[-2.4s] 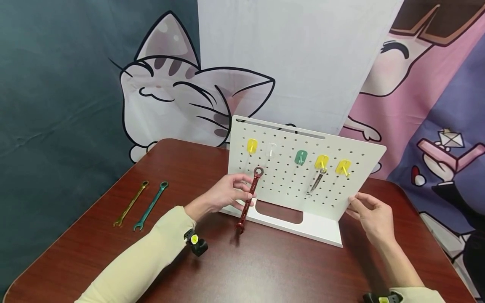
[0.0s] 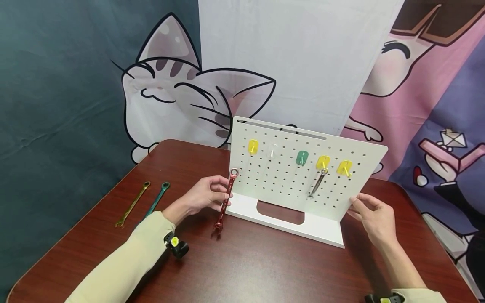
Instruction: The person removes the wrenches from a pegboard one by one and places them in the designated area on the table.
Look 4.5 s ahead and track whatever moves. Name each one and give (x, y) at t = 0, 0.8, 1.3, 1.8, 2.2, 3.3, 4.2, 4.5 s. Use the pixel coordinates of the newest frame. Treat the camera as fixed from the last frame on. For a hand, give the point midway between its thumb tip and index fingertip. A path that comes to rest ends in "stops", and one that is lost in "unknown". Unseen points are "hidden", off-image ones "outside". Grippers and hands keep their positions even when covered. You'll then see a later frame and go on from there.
red combination wrench: (226, 204) (215, 202) (209, 202) (202, 203) (197, 203) (184, 204) (173, 202) (172, 203)
left hand: (229, 192) (219, 192) (212, 193) (206, 193) (200, 194) (187, 194) (178, 194) (176, 194)

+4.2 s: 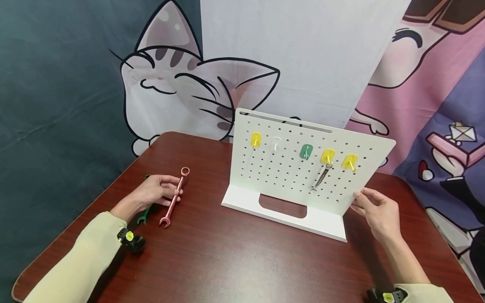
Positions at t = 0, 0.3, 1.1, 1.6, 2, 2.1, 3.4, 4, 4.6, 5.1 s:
left hand: (179, 188) (177, 188) (175, 191) (174, 191) (173, 192) (173, 192) (184, 177) (202, 177) (212, 175) (220, 174)

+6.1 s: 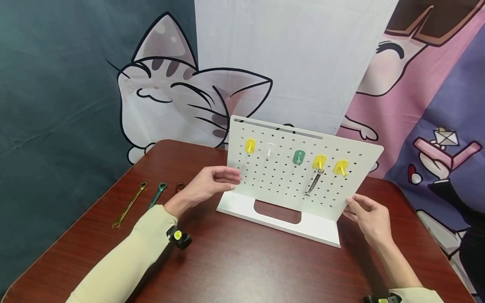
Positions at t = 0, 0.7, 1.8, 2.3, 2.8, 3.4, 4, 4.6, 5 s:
left hand: (236, 181) (244, 181) (262, 181) (269, 182) (274, 184) (279, 184) (284, 185) (287, 187) (292, 188)

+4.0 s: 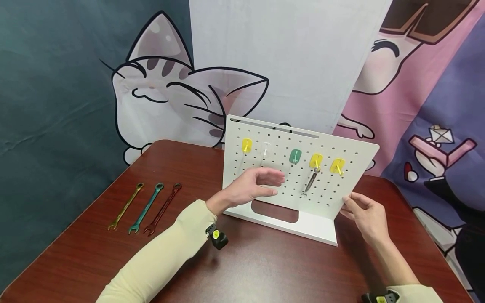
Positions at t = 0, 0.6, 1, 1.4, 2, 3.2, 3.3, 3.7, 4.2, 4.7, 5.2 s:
silver combination wrench: (311, 181) (311, 181) (311, 181) (311, 181) (311, 181) (311, 181) (312, 183) (310, 188) (311, 192) (312, 192) (315, 191)
left hand: (281, 185) (284, 186) (289, 187) (294, 187) (301, 187) (312, 186) (313, 187) (314, 190) (317, 192) (319, 192) (321, 190)

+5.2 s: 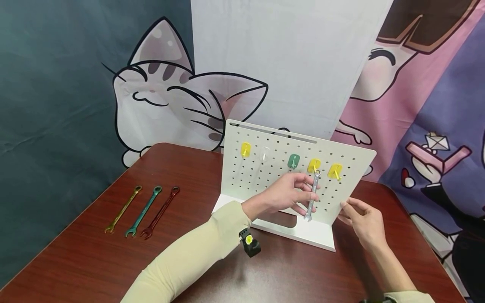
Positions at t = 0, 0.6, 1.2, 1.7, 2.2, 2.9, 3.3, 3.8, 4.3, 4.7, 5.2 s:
silver combination wrench: (313, 195) (308, 196) (295, 197) (281, 200) (275, 205) (268, 206) (261, 207) (253, 206) (245, 206) (239, 205) (229, 204)
left hand: (319, 194) (315, 192) (301, 194) (287, 197) (282, 201) (275, 202) (267, 202) (259, 201) (251, 200) (243, 200) (233, 199)

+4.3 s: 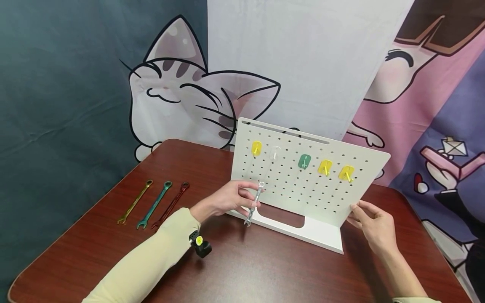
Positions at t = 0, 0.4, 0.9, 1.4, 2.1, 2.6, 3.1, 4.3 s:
silver combination wrench: (255, 204) (248, 203) (239, 201) (230, 201) (219, 201) (210, 201) (199, 201) hidden
left hand: (260, 199) (252, 198) (242, 197) (232, 196) (222, 196) (212, 196) (202, 195) unknown

